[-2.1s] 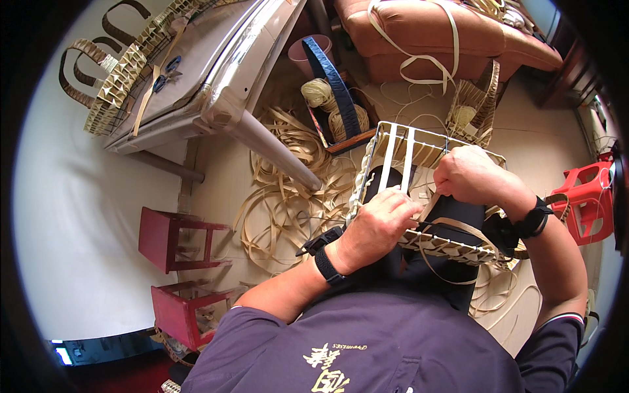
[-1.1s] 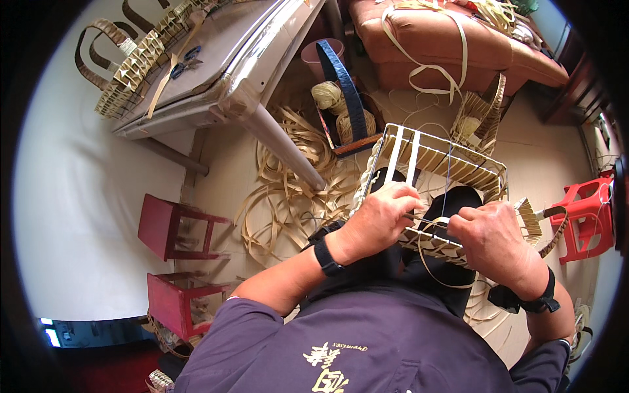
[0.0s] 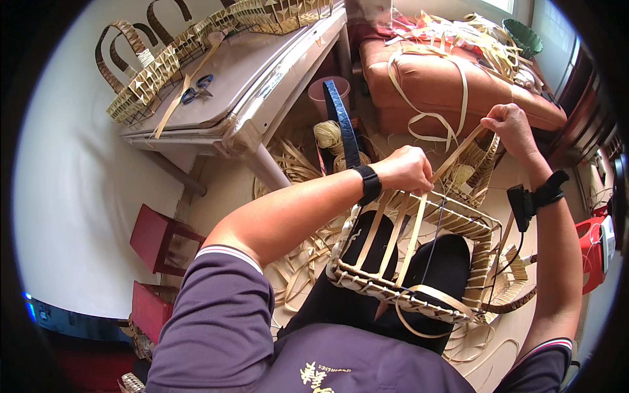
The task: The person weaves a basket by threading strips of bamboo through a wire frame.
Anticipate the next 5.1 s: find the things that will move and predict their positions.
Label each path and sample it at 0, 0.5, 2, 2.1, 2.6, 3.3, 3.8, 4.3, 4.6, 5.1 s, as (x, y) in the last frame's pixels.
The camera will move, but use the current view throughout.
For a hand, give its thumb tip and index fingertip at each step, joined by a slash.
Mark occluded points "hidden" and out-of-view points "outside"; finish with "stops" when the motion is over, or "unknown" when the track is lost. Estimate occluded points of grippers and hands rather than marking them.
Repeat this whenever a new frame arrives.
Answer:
long flat bamboo strip: (447, 165) (431, 167) (416, 225) (418, 220) (424, 229) (412, 242) (416, 239) (406, 256) stops
left hand: (439, 199)/(433, 196) (433, 197)/(424, 201) (438, 202)/(423, 203) (439, 201)/(424, 201) (434, 205)/(426, 199) (403, 281)/(398, 249) (400, 261)/(413, 251) (389, 274)/(404, 267) (386, 277)/(400, 269) (390, 282)/(405, 273)
right hand: (490, 123)/(496, 126) (454, 190)/(451, 177) (427, 223)/(422, 200) (429, 218)/(420, 214) (434, 274)/(432, 273) (418, 267)/(411, 269) (458, 234)/(447, 223) (466, 226)/(457, 227) (457, 226)/(450, 225) (464, 233)/(458, 230)

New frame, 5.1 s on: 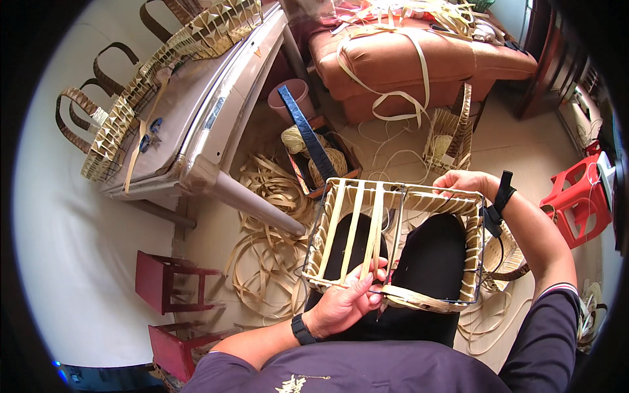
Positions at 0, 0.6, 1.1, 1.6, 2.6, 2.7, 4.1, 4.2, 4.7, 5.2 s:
rectangular wire-frame basket, partly woven: (395, 243) (402, 242) (404, 240) (401, 241) (396, 236) (395, 237) (404, 240) (402, 238) (409, 240) (403, 238)
long flat bamboo strip: (388, 255) (412, 296) (459, 308) (477, 298) (388, 271) (387, 271) (408, 309) (402, 304) (417, 308) (413, 305)
left hand: (375, 286)/(390, 273) (372, 282)/(387, 264) (372, 280)/(390, 262) (383, 274)/(398, 258) (394, 301)/(403, 307) (393, 302)/(402, 307) (385, 273)/(392, 272) (387, 273)/(395, 272) (390, 278)/(396, 275) (391, 277)/(398, 274)
right hand: (450, 211)/(443, 209) (474, 210)/(472, 212) (514, 217)/(525, 232) (571, 210)/(548, 147) (392, 283)/(387, 289) (391, 281)/(387, 288) (442, 351)/(434, 352) (442, 327)/(441, 319) (507, 226)/(511, 221) (426, 260)/(432, 253)

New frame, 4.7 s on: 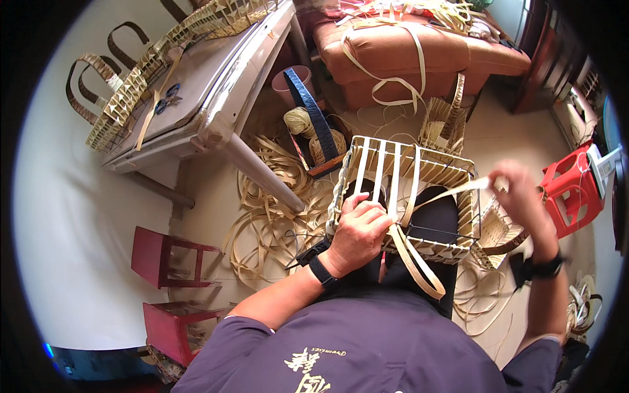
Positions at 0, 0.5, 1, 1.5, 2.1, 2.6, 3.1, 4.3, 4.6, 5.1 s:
rectangular wire-frame basket, partly woven: (408, 198) (402, 197) (402, 198) (399, 197) stops
long flat bamboo strip: (418, 263) (414, 261) (411, 256) (397, 242) (385, 251) (417, 247) (417, 253) (410, 259) (421, 263) (402, 246)
left hand: (391, 235)/(397, 231) (392, 235)/(399, 230) (393, 234)/(398, 230) (388, 232)/(394, 229) (379, 227)/(387, 225) (390, 231)/(393, 229) stops
right hand: (496, 188)/(499, 183) (424, 217)/(429, 211) (409, 207)/(412, 209) (426, 292)/(415, 264) (397, 299)/(385, 284) (452, 309)/(423, 292) (455, 309)/(440, 274) (437, 312)/(429, 307) (461, 296)/(447, 300) (422, 232)/(422, 228)

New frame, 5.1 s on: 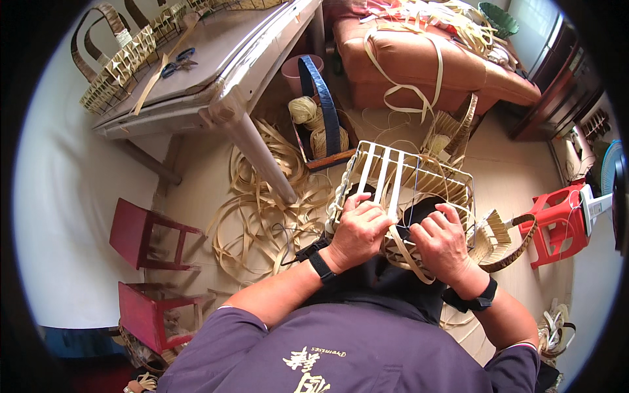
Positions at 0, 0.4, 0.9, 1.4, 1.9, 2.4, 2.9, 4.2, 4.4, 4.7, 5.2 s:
long flat bamboo strip: (405, 253) (407, 258) (407, 274) (428, 276) (402, 251) (427, 282) (394, 244) (393, 235) (391, 254) (417, 278) (425, 288)
left hand: (392, 234)/(401, 232) (394, 236)/(397, 235) (393, 233)/(400, 232) (391, 234)/(397, 232) (382, 231)/(393, 230) (388, 234)/(392, 233) (377, 231)/(386, 229) (386, 233)/(392, 231) (383, 234)/(389, 230) (390, 234)/(394, 232) (383, 231)/(391, 228)
right hand: (427, 242)/(428, 238) (451, 315)/(444, 297) (440, 316)/(441, 293) (475, 340)/(476, 342) (417, 284)/(413, 266) (490, 379)/(491, 379) (398, 289)/(398, 262) (397, 272)/(392, 245) (407, 300)/(410, 295) (450, 358)/(449, 356) (469, 375)/(465, 371)

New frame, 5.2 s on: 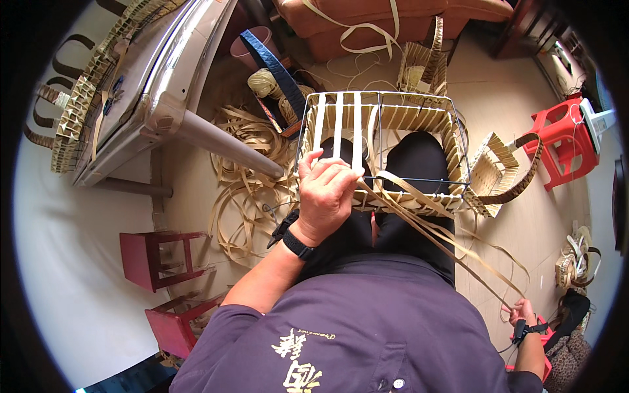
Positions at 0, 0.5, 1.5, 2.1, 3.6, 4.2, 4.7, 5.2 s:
long flat bamboo strip: (432, 234) (397, 219) (418, 235) (408, 229) (391, 216) (395, 221) (408, 224) (387, 217)
right hand: (501, 316)/(496, 311) (430, 238)/(427, 219) (486, 283)/(482, 278) (479, 250)/(474, 239) (434, 229)/(432, 215) (448, 260)/(447, 261) (503, 249)/(497, 244) (434, 234)/(435, 236)

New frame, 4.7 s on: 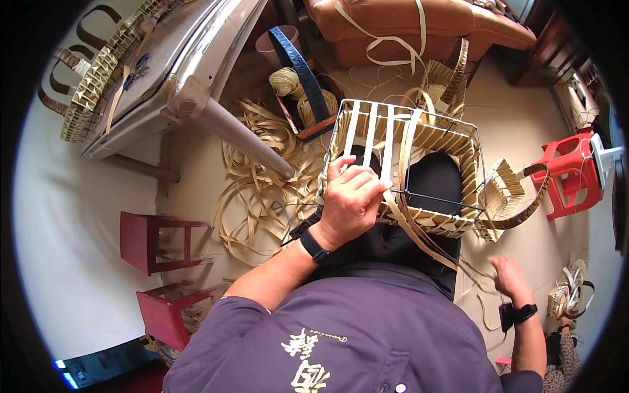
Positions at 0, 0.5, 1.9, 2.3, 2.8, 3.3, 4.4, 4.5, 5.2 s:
long flat bamboo strip: (418, 239) (400, 229) (417, 241) (408, 223) (401, 203) (399, 201) (416, 168) (416, 172) (405, 162)
left hand: (389, 201)/(393, 199) (381, 199)/(386, 198) (394, 202)/(399, 200) (392, 201)/(398, 198) (396, 200)/(401, 194) stops
right hand: (504, 276)/(499, 271) (442, 252)/(442, 254) (482, 301)/(477, 295) (458, 169)/(452, 154) (423, 159)/(422, 137) (424, 169)/(412, 152) (465, 121)/(458, 98) (458, 131)/(448, 109) (433, 169)/(428, 167)

